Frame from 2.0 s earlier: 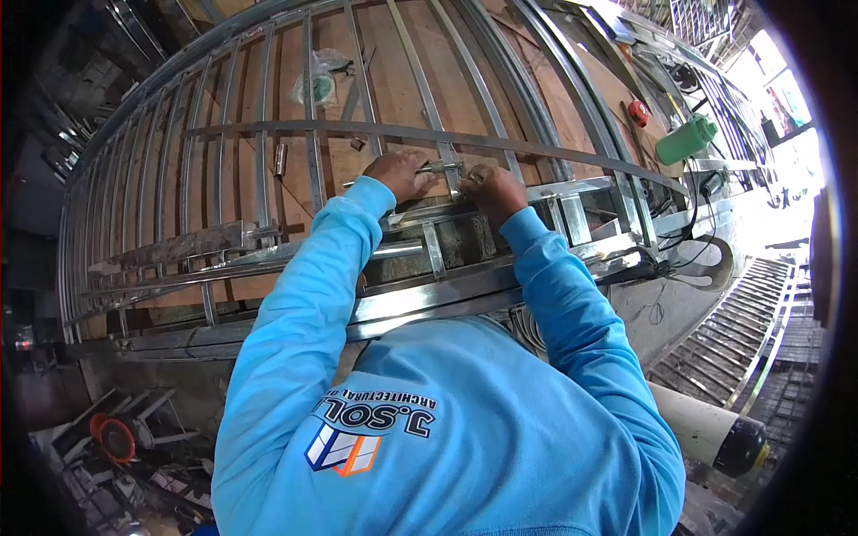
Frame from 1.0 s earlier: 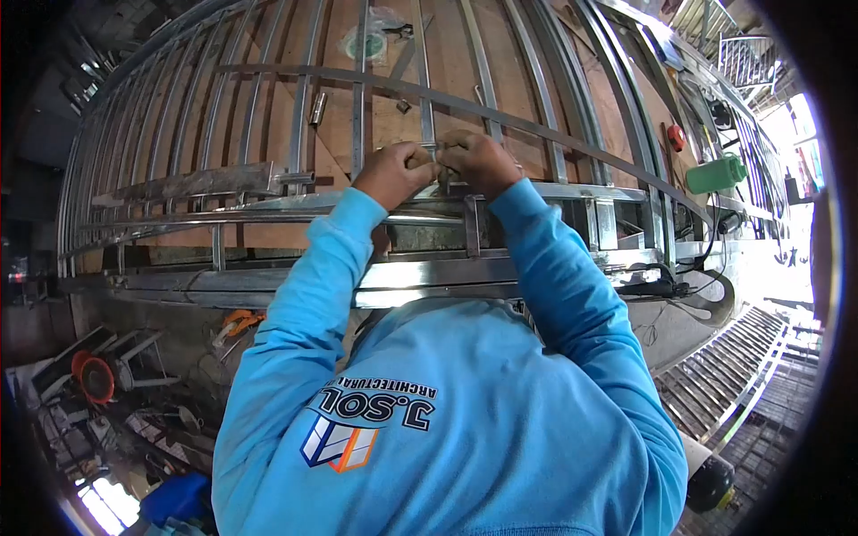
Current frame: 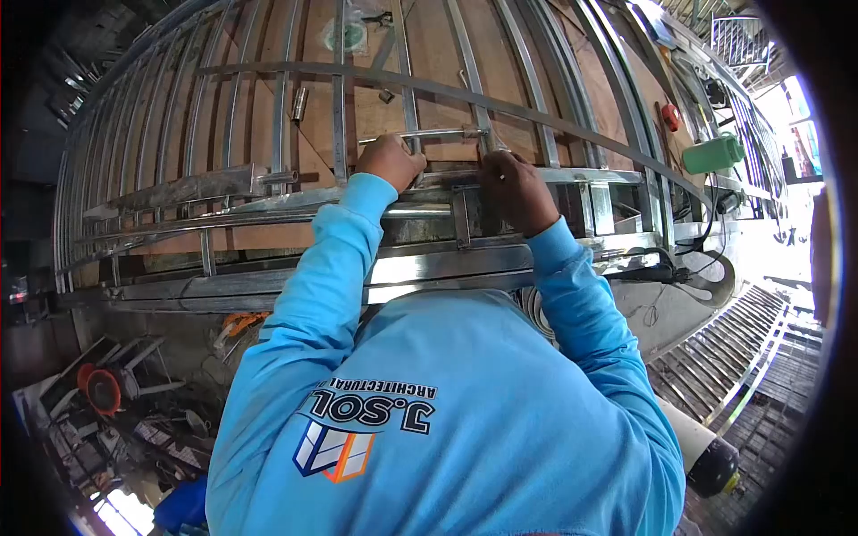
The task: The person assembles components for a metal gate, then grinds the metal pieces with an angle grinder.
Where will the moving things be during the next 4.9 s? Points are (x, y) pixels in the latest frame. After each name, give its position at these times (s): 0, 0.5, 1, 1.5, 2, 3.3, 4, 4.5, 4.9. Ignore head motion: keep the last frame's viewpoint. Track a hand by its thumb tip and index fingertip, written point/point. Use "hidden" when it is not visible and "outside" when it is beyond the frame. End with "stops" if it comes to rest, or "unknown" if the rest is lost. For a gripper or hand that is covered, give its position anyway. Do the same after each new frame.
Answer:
right hand: (482, 172)/(489, 163) (488, 182)/(496, 166) (477, 184)/(478, 160) (479, 184)/(464, 175) (475, 182)/(461, 173) (476, 181)/(460, 169) (440, 185)/(434, 172) (446, 183)/(431, 170) (505, 149)/(498, 139)

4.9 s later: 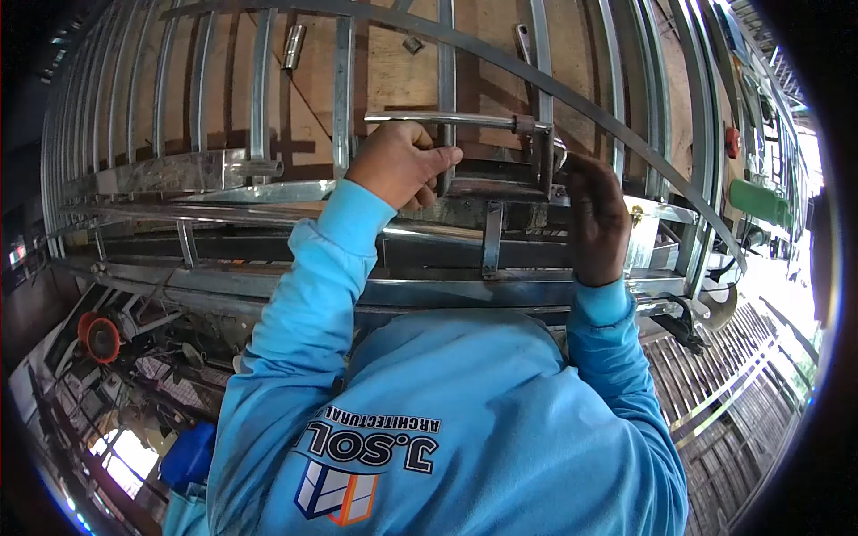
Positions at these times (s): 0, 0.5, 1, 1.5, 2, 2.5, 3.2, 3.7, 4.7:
left hand: (459, 153)/(437, 165) (437, 192)/(427, 143) (424, 204)/(459, 140) (429, 203)/(447, 138) (436, 208)/(440, 130) (454, 165)/(423, 169) (459, 157)/(429, 170) (464, 156)/(426, 170) (452, 158)/(424, 165)
right hand: (572, 180)/(567, 162) (581, 198)/(587, 174) (483, 215)/(478, 182) (481, 210)/(466, 183) (486, 209)/(474, 181) (545, 177)/(556, 150) (550, 174)/(554, 141) (564, 171)/(560, 141) (593, 266)/(596, 251)

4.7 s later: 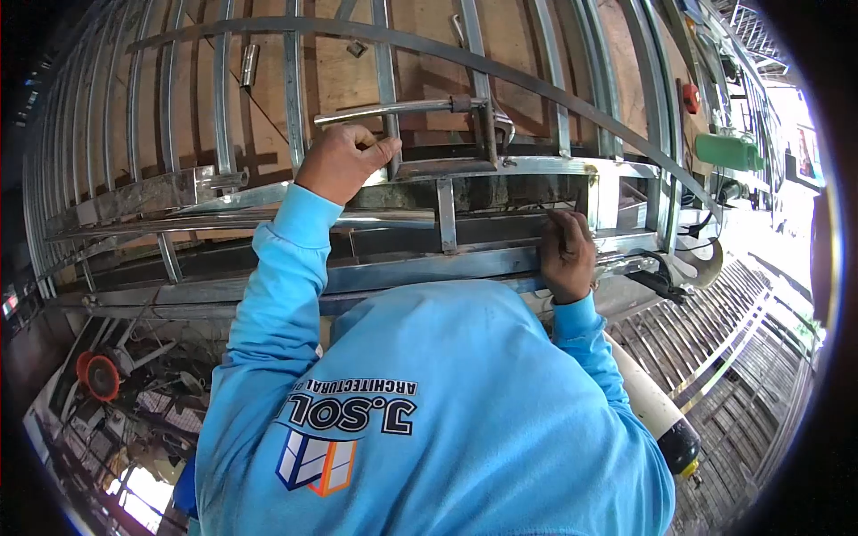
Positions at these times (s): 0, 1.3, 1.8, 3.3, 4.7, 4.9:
steel sliding bolt latch with U-shaped bracket: (432, 118) (430, 116) (425, 117) (463, 96) (736, 292) (724, 257)
left hand: (396, 144)/(373, 155) (398, 144)/(376, 159) (384, 137)/(364, 157) (473, 110)/(449, 74) (746, 291)/(741, 277) (731, 254)/(724, 245)
right hand: (552, 228)/(552, 213) (547, 229)/(546, 213) (531, 193)/(533, 180) (610, 334)/(613, 329) (665, 383)/(663, 380) (658, 380)/(654, 378)

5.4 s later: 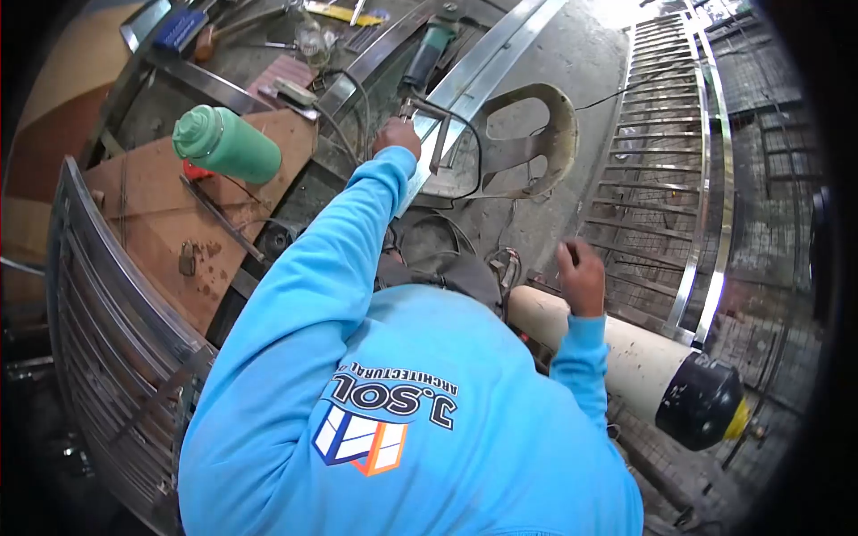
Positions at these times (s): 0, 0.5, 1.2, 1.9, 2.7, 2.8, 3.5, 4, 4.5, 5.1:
steel sliding bolt latch with U-shaped bracket: (426, 126) (424, 126) (417, 134) (417, 134) (417, 134) (417, 134) (417, 134) (421, 124) (427, 109) (422, 103)
green angle grinder: (429, 51) (430, 50) (437, 50) (561, 104) (552, 196) (552, 195) (569, 208) (566, 176) (521, 159) (511, 156)
black power plug with cord: (326, 75) (326, 75) (317, 77) (311, 64) (314, 66) (315, 67) (315, 86) stops
left hand: (411, 125)/(400, 131) (409, 132)/(388, 141) (330, 86)/(326, 86) (312, 65)/(316, 58) (314, 80)/(320, 70) (314, 80)/(318, 69) (313, 87)/(312, 75) (414, 136)/(393, 138) (416, 125)/(401, 97) (415, 127)/(402, 99)
right hand: (561, 248)/(563, 246) (442, 45)/(447, 60) (425, 33)/(428, 48) (562, 111)/(539, 110) (552, 202)/(536, 205) (550, 201)/(534, 205) (566, 213)/(553, 212) (566, 180)/(555, 173) (518, 178)/(529, 151) (510, 174)/(521, 148)

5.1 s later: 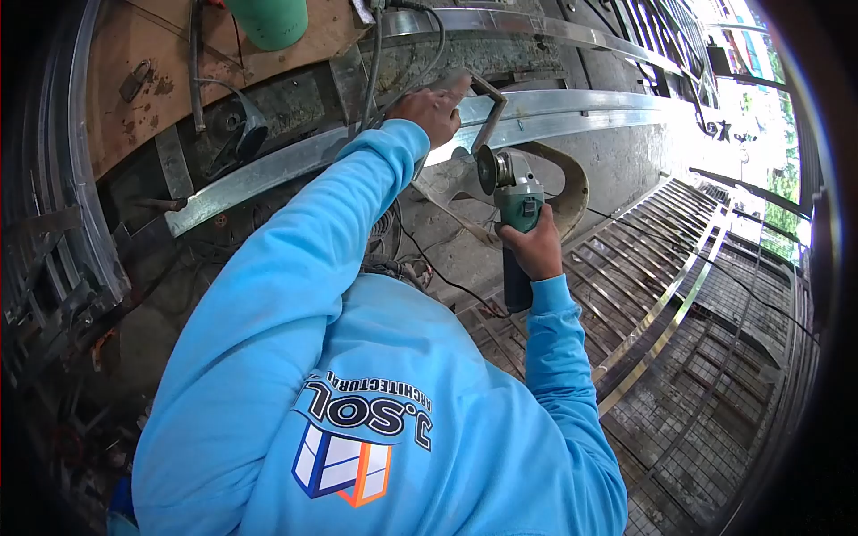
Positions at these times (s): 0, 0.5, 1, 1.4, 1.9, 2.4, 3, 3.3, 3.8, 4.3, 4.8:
green angle grinder: (517, 212) (520, 208) (521, 206) (524, 198) (526, 192) (525, 192) (519, 215) (528, 211) (522, 205) (523, 201) (527, 209)
right hand: (504, 227)/(531, 211) (506, 222)/(533, 206) (506, 221)/(534, 202) (507, 213)/(536, 198) (509, 209)/(535, 192) (509, 210)/(536, 190) (504, 231)/(532, 212) (513, 229)/(540, 211) (507, 222)/(536, 203) (506, 219)/(537, 198) (512, 229)/(539, 214)

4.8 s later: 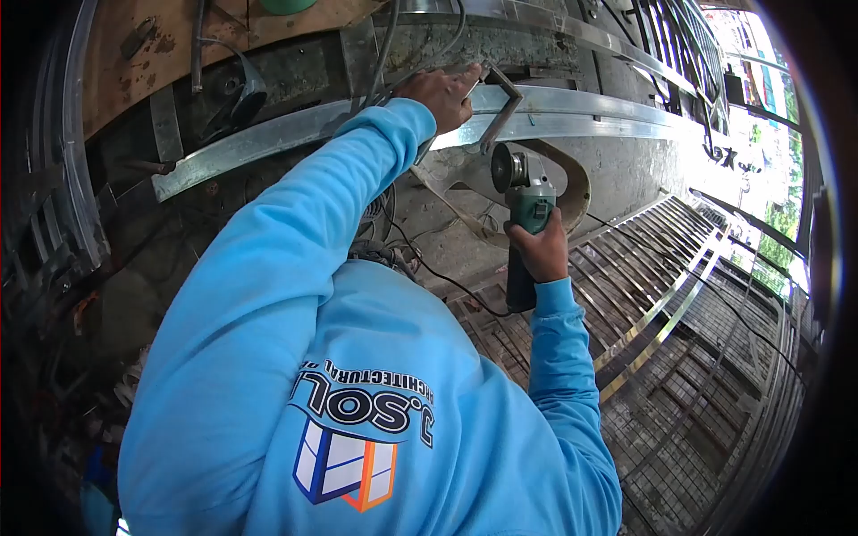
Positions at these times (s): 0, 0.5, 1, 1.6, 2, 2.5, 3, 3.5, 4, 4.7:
left hand: (462, 100)/(473, 64) (463, 102)/(473, 65) (465, 102)/(475, 65) (464, 104)/(473, 66) (465, 101)/(476, 64) (463, 103)/(472, 66) (466, 104)/(475, 65) (463, 103)/(468, 63) (467, 99)/(471, 58) (469, 103)/(458, 89)
right hand: (512, 226)/(541, 214) (502, 225)/(531, 214) (500, 221)/(534, 209) (502, 217)/(534, 206) (503, 218)/(532, 205) (502, 218)/(538, 199) (502, 213)/(532, 194) (505, 213)/(532, 198) (505, 220)/(529, 202) (506, 222)/(531, 206)

